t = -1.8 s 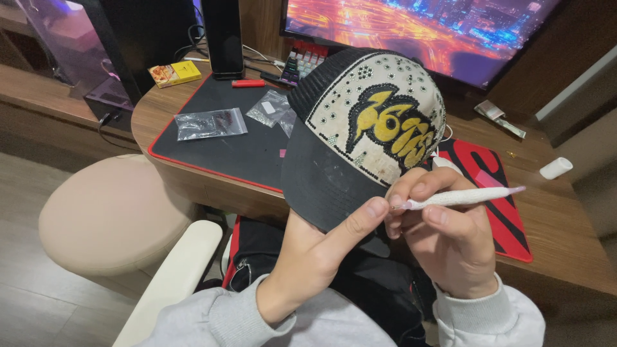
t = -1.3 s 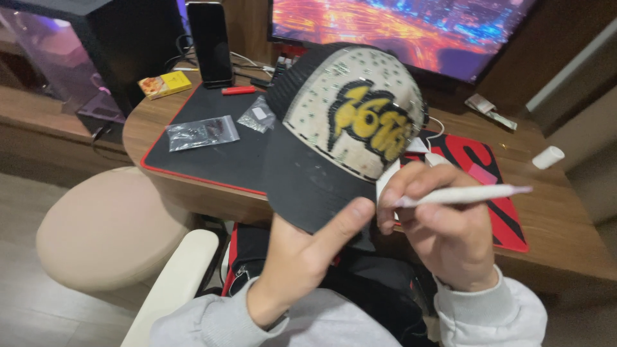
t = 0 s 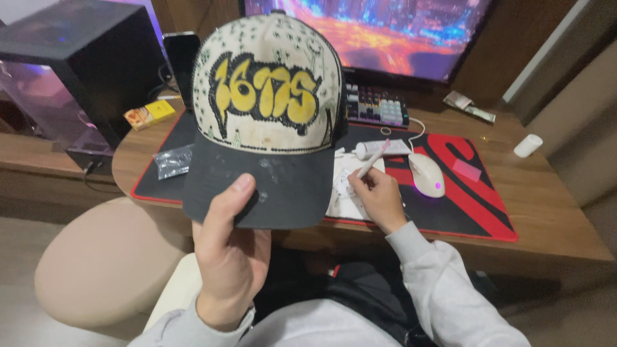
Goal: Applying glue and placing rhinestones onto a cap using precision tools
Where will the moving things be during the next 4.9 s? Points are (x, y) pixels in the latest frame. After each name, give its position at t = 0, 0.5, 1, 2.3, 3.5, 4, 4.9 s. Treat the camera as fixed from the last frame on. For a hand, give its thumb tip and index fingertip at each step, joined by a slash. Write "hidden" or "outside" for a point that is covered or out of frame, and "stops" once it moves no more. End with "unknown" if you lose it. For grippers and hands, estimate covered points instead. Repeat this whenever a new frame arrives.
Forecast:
black and cream cap with yellow lettering: (262, 120) (265, 122) (269, 126) (331, 178) (328, 179) (332, 180) (237, 130)
white rhinestone picker pen with pink end: (371, 161) (368, 160) (372, 162) (475, 216) (459, 223) (472, 211) (395, 141)
left hand: (243, 183)/(220, 142) (247, 183)/(225, 141) (251, 183)/(232, 140) (403, 291)/(359, 182) (400, 286)/(357, 177) (394, 287)/(361, 181) (271, 188)/(243, 156)
right hand: (352, 177)/(351, 179) (349, 177)/(349, 179) (352, 177)/(351, 178) (390, 203)/(389, 199) (376, 206)/(377, 199) (389, 201)/(387, 196) (364, 153)/(362, 155)

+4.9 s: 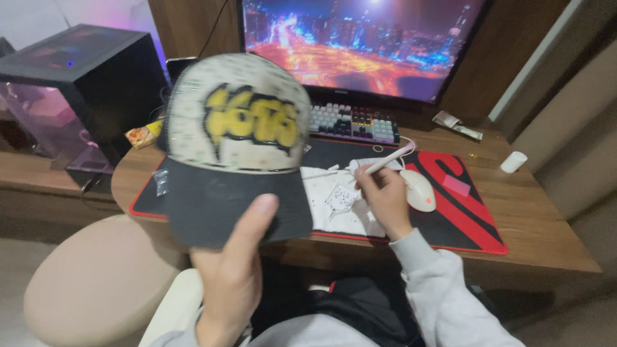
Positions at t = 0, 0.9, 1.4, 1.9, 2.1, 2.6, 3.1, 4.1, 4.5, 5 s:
black and cream cap with yellow lettering: (239, 149) (248, 151) (253, 156) (320, 185) (330, 189) (329, 191) (328, 192) (319, 177) (231, 151) (252, 153)
white rhinestone picker pen with pink end: (387, 160) (363, 175) (370, 172) (453, 175) (452, 195) (438, 210) (434, 219) (446, 179) (368, 213) (368, 213)
left hand: (269, 202)/(244, 173) (252, 195)/(221, 150) (263, 198)/(232, 155) (372, 256)/(350, 186) (381, 273)/(352, 193) (388, 282)/(350, 188) (390, 286)/(355, 194) (353, 234)/(330, 183) (255, 175)/(220, 146) (278, 185)/(235, 144)
right hand: (357, 171)/(356, 173) (348, 189)/(348, 191) (351, 187)/(350, 190) (400, 179)/(396, 181) (376, 197)/(372, 200) (373, 205)/(372, 207) (369, 212)/(370, 209) (399, 154)/(399, 148) (379, 193)/(372, 188) (384, 205)/(389, 202)

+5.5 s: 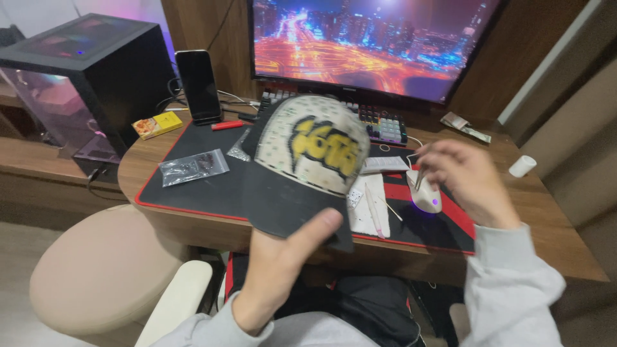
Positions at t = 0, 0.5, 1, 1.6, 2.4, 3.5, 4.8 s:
black and cream cap with yellow lettering: (305, 169) (340, 186) (347, 195) (346, 225) stops
metal tweezers: (421, 173) (449, 161) (468, 201) (436, 247) (425, 243) (422, 243) (422, 235)
left hand: (335, 214)/(309, 165) (377, 257)/(360, 194) (365, 260)/(365, 196) (301, 207)/(365, 197) (298, 212)/(343, 179) (299, 215)/(339, 179) (301, 214)/(341, 185)
right hand: (425, 159)/(419, 157) (462, 150)/(461, 142) (451, 207)/(449, 202) (389, 246)/(384, 236) (384, 238)/(382, 235) stops

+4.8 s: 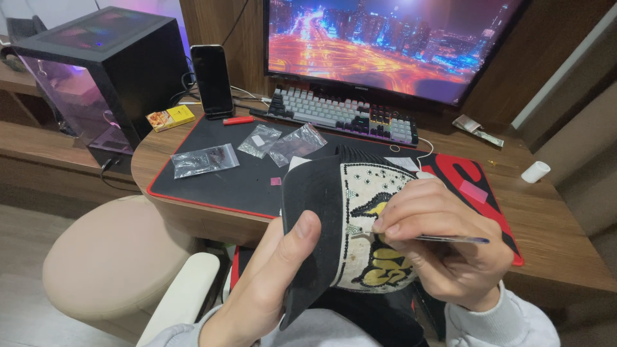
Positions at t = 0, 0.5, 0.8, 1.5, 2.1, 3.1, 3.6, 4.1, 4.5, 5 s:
black and cream cap with yellow lettering: (350, 226) (348, 225) (349, 225) (349, 232) (346, 232) (362, 283) (365, 287) (364, 287) (363, 286) (369, 228)
metal tweezers: (432, 237) (432, 236) (426, 236) (424, 194) (419, 229) (415, 233) (411, 229) (407, 227) (406, 227) (502, 201)
left hand: (311, 211)/(351, 184) (312, 215)/(350, 184) (312, 215)/(348, 186) (314, 192)/(376, 196) (312, 201)/(360, 189) (342, 211)/(333, 269) (354, 216)/(355, 265) (357, 218)/(341, 263) (354, 217)/(337, 262) (341, 246)/(366, 230)
right hand: (392, 238)/(391, 234) (391, 235)/(393, 230) (384, 235)/(387, 229) (395, 204)/(395, 202) (383, 231)/(381, 228) (399, 240)/(384, 245) (391, 238)/(383, 249) (391, 237)/(381, 250) (390, 236)/(381, 249) (457, 196)/(463, 196)

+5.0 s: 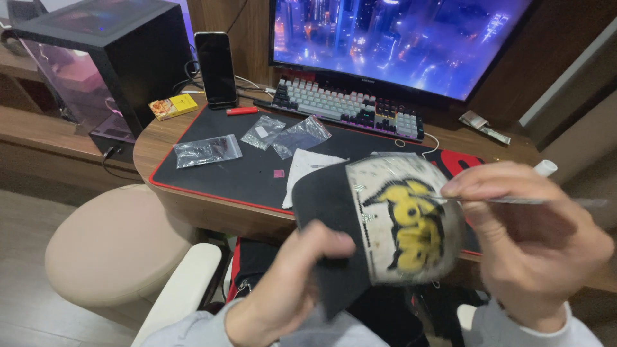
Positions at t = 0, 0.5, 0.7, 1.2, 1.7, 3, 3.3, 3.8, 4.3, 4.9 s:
black and cream cap with yellow lettering: (374, 224) (339, 192) (336, 191) (339, 194) (339, 193) (345, 197) (364, 205) (379, 224) stops
metal tweezers: (516, 200) (445, 236) (429, 250) (426, 263) (425, 261) (450, 243) (487, 242) (480, 247) (472, 238) (471, 234)
left hand: (345, 242)/(371, 226) (418, 305)/(386, 197) (420, 311)/(386, 199) (417, 315)/(398, 206) (419, 317)/(400, 208) (426, 319)/(393, 194) (429, 323)/(402, 180) (410, 323)/(388, 190) (404, 317)/(385, 192) (404, 314)/(392, 193)
right hand: (468, 194)/(475, 194) (400, 234)/(412, 223) (387, 240)/(394, 233) (379, 246)/(388, 237) (382, 245)/(389, 235) (402, 231)/(404, 223) (445, 227)/(435, 233) (439, 239)/(431, 243) (436, 238)/(428, 236) (441, 230)/(430, 234)

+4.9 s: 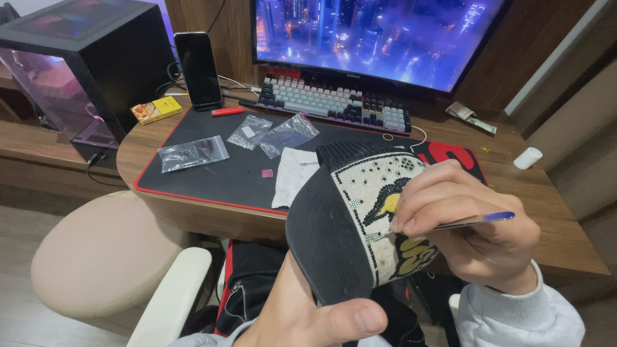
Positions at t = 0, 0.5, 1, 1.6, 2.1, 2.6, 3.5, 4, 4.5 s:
black and cream cap with yellow lettering: (357, 220) (357, 221) (357, 220) (357, 221) (357, 222) (363, 207) (307, 162) (297, 136) (302, 140)
metal tweezers: (451, 225) (451, 222) (453, 222) (449, 225) (448, 224) (511, 186) (411, 150) (393, 150) (366, 160)
left hand: (381, 311)/(371, 188) (380, 310)/(373, 187) (380, 314)/(368, 189) (380, 309)/(371, 190) (381, 311)/(374, 189) (381, 289)/(391, 217) (346, 222)/(326, 174) (307, 188)/(301, 163) (314, 192)/(308, 165)
right hand: (422, 222)/(412, 227) (425, 221)/(412, 226) (418, 225)/(410, 225) (412, 229)/(407, 226) (414, 229)/(406, 225) (467, 197)/(465, 196) (399, 161)/(393, 174) (371, 165)/(394, 179) (342, 182)/(367, 187)

